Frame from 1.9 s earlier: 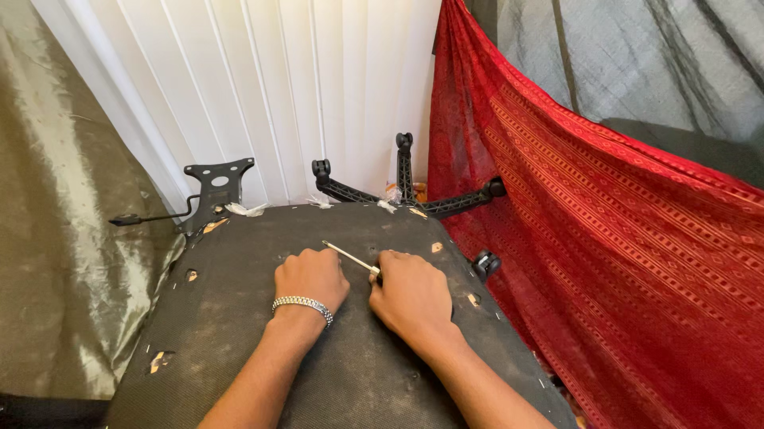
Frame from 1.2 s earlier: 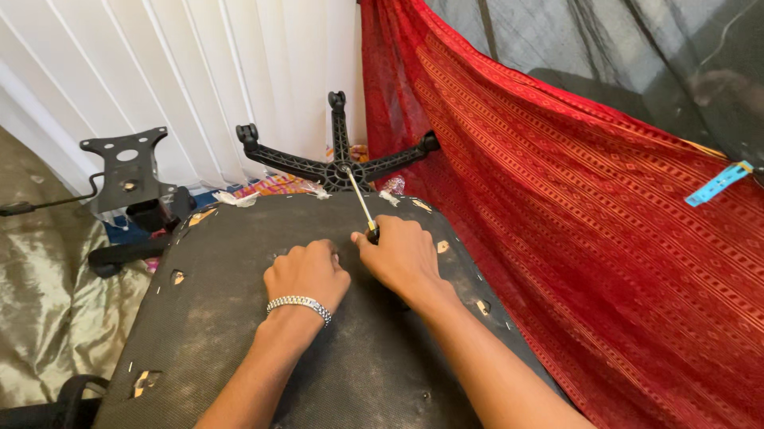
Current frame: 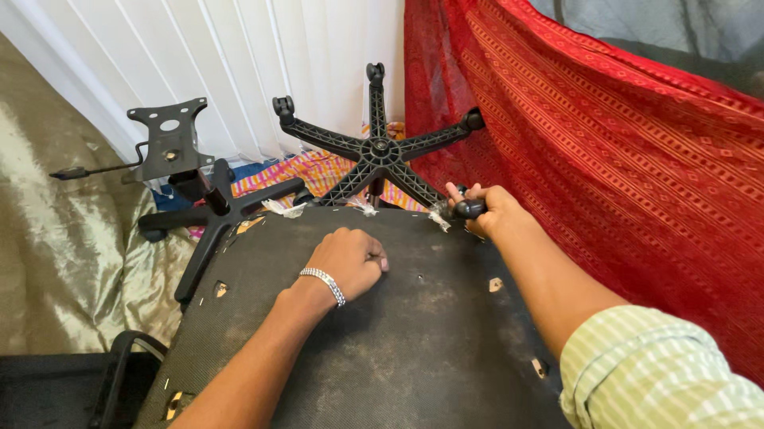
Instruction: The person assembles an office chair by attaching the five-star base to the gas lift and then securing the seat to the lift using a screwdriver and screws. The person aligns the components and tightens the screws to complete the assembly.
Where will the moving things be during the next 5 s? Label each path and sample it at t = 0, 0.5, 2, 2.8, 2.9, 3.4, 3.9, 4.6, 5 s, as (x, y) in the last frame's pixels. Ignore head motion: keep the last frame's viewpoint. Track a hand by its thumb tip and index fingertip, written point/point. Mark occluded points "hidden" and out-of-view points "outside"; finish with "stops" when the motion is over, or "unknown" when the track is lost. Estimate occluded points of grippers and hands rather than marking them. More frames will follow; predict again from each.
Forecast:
black-handled screwdriver: (466, 207) (433, 215) (434, 224) (424, 205) (422, 206) (412, 217) (406, 214) (411, 197) (418, 216)
five-star chair base with gas lift: (381, 150) (357, 145) (355, 143) (345, 131) (343, 133) (331, 140) (326, 133) (325, 113) (293, 77)
left hand: (377, 263)/(383, 261) (264, 174)/(253, 186) (264, 188)/(268, 213) (253, 163)/(252, 193) (248, 165)/(251, 194) (218, 186)/(242, 207) (208, 175)/(230, 199) (154, 118)/(181, 161) (58, 163)/(120, 204)
right hand: (467, 188)/(458, 194) (435, 201)/(432, 203) (430, 184)/(417, 192) (418, 170)/(405, 174) (416, 170)/(401, 175) (391, 182)/(368, 187) (390, 175)/(373, 179) (403, 141)/(376, 140) (413, 131)/(387, 131)

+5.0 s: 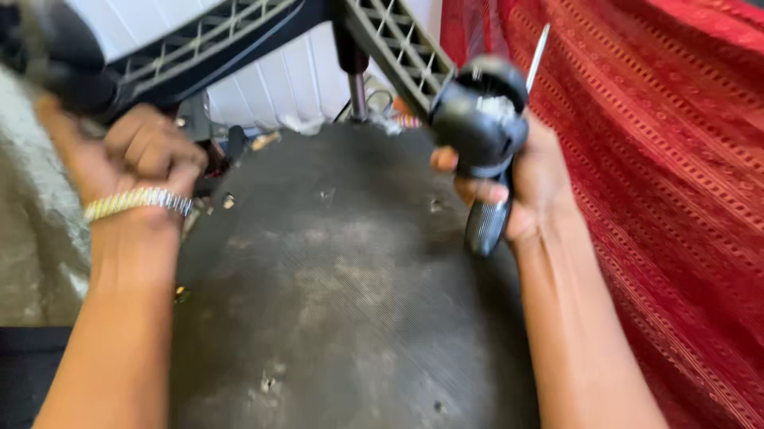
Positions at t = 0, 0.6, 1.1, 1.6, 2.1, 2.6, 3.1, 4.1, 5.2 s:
black-handled screwdriver: (488, 214) (535, 409) outside outside outside outside (642, 338) (432, 115) outside
five-star chair base with gas lift: (340, 12) (291, 31) (309, 35) (310, 22) (400, 64) (350, 88) (361, 101) (334, 58) outside
left hand: (41, 105)/(115, 164) outside/(57, 355) outside outside (44, 174)/(102, 246) (257, 131)/(265, 133) (301, 183)/(257, 226) (289, 139)/(260, 177) outside/(90, 26)
right hand: (498, 96)/(459, 95) (524, 253)/(461, 243) (600, 387)/(536, 337) (617, 378)/(559, 381) (628, 377)/(573, 417) (604, 377)/(572, 392) (495, 290)/(530, 303) (390, 197)/(448, 155) outside

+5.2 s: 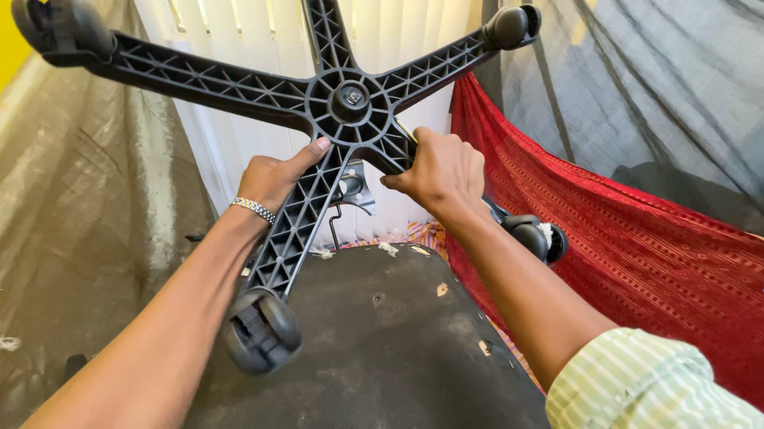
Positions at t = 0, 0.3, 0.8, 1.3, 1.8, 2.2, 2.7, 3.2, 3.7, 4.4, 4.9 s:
black-handled screwdriver: (406, 133) (380, 114) (371, 67) (517, 114) (372, 22) (525, 44) (491, 53) (478, 17) (443, 99) (369, 388) (360, 369)
five-star chair base with gas lift: (349, 104) (320, 96) (292, 48) (259, 37) outside (285, 74) (309, 102) (275, 103) (245, 108) (260, 119) (273, 112)
left hand: (321, 148)/(288, 194) (301, 145)/(270, 187) (283, 108)/(253, 161) (235, 64)/(233, 113) (121, 65)/(198, 41) (288, 217)/(263, 256) (300, 262)/(272, 257) (305, 283)/(275, 280) (302, 286)/(280, 288) (276, 271)/(278, 294) (297, 316)/(296, 320)
right hand: (386, 184)/(420, 160) (371, 164)/(397, 133) (368, 128)/(390, 86) (371, 149)/(403, 109) (369, 114)/(421, 61) (370, 128)/(413, 83) (366, 142)/(406, 103) (347, 123)/(382, 78) (312, 62)/(330, 67) (333, 286)/(337, 340) (307, 299)/(314, 316)

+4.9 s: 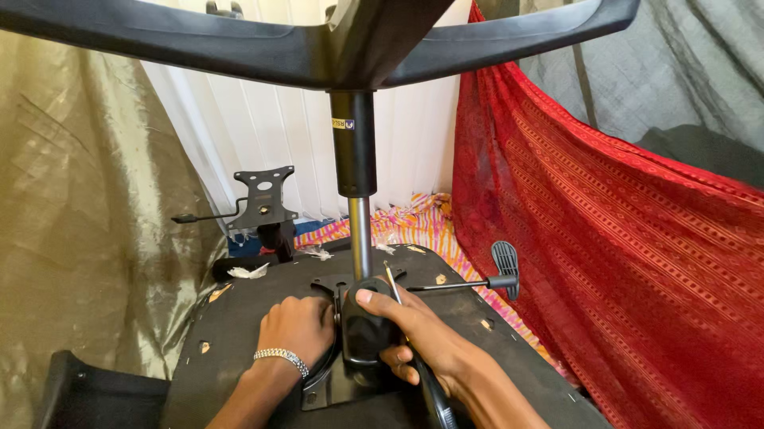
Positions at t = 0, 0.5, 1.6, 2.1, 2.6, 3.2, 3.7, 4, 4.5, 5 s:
black-handled screwdriver: (420, 367) (416, 348) (442, 360) (495, 312) (508, 238) (555, 280) (548, 299) (575, 381) (584, 427) (555, 410)
five-star chair base with gas lift: (351, 86) (336, 86) (340, 110) (356, 113) (356, 113) (356, 113) (356, 113) (436, 71) (398, 87) (386, 78)
black chair seat: (352, 405) (352, 405) (352, 405) (352, 405) (368, 391) (458, 352) outside stops
left hand: (329, 310)/(326, 314) (331, 302)/(333, 298) (329, 259)/(310, 275) (252, 246)/(247, 256) (199, 250)/(159, 279) (220, 246)/(182, 271) (257, 236)/(240, 255) (352, 311)/(336, 327) (337, 390)/(309, 388) (321, 374)/(303, 374)
right hand: (359, 295)/(362, 312) (348, 275)/(361, 288) (384, 286)/(350, 291) (441, 251)/(429, 265) (476, 257)/(508, 265) (509, 304)/(563, 332) (537, 298)/(556, 310) (451, 334)/(458, 323) (440, 391)/(446, 362) (423, 374)/(437, 357)

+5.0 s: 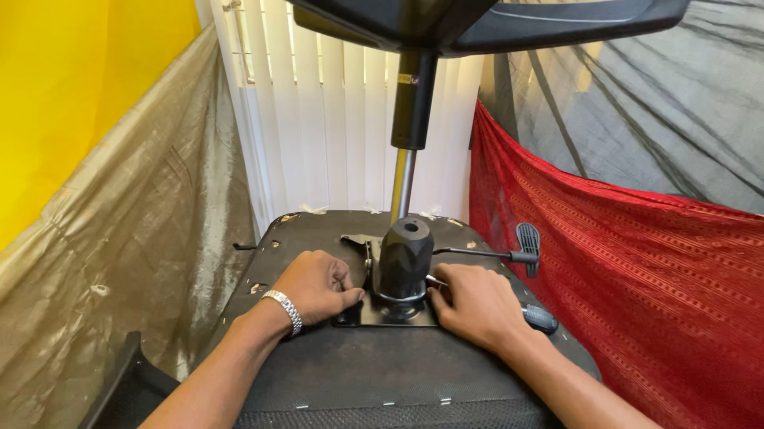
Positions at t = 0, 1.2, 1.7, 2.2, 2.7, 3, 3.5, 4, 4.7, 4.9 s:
black-handled screwdriver: (528, 315) (511, 314) (496, 312) (503, 310) (507, 307) (500, 300) (501, 313) (508, 326) (511, 331) (512, 324)
five-star chair base with gas lift: (418, 57) (386, 37) (353, 43) (347, 40) (338, 30) (332, 27) (360, 32) (365, 43) (373, 47) (366, 35)
left hand: (357, 297)/(343, 300) (337, 315)/(323, 322) (322, 317)/(307, 325) (324, 317)/(308, 326) (324, 318)/(307, 326) (320, 321)/(302, 330) (322, 319)/(306, 328) (324, 326)/(302, 333) (318, 323)/(291, 329) (317, 321)/(293, 333)
right hand: (432, 295)/(442, 288) (413, 298)/(422, 286) (400, 298)/(412, 288) (407, 295)/(418, 288) (404, 295)/(421, 292) (403, 290)/(420, 289) (401, 296)/(418, 294) (405, 302)/(416, 297) (411, 305)/(421, 299) (412, 302)/(427, 295)

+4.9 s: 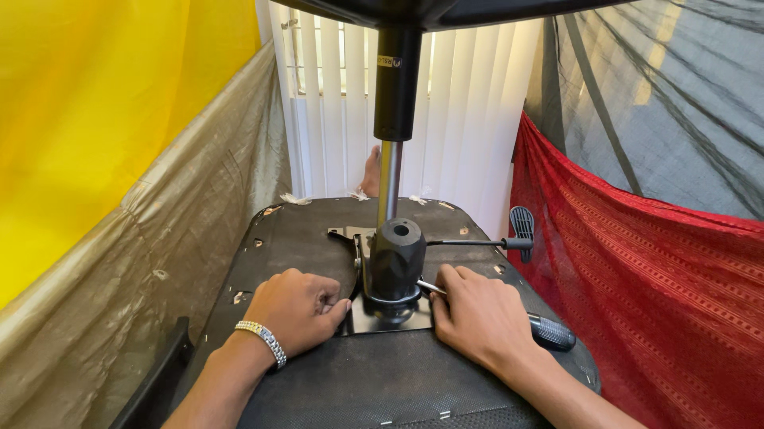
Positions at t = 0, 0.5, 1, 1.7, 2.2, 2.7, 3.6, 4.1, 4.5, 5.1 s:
black-handled screwdriver: (535, 327) (535, 318) (537, 317) (531, 313) (536, 310) (524, 299) (534, 323) (397, 280) (429, 301) (310, 259)
five-star chair base with gas lift: (400, 42) (387, 43) (397, 51) (384, 41) (392, 45) (372, 44) (396, 40) (385, 36) stops
handful of metal screws: hidden hidden hidden hidden hidden hidden hidden (283, 292) (296, 301) (296, 306)
left hand: (344, 305)/(322, 314) (341, 309)/(329, 306) (335, 314)/(324, 319) (336, 318)/(325, 321) (334, 316)/(323, 321) (335, 294)/(325, 303) (337, 308)/(343, 302) (304, 263)/(330, 265) (297, 275)/(331, 258) (268, 243)/(349, 254)
right hand: (434, 296)/(450, 291) (437, 297)/(447, 287) (443, 299)/(450, 296) (436, 297)/(447, 293) (441, 298)/(447, 294) (436, 302)/(431, 276) (452, 303)/(446, 293) (394, 290)/(401, 283) (411, 308)/(365, 246) (290, 324)/(292, 298)

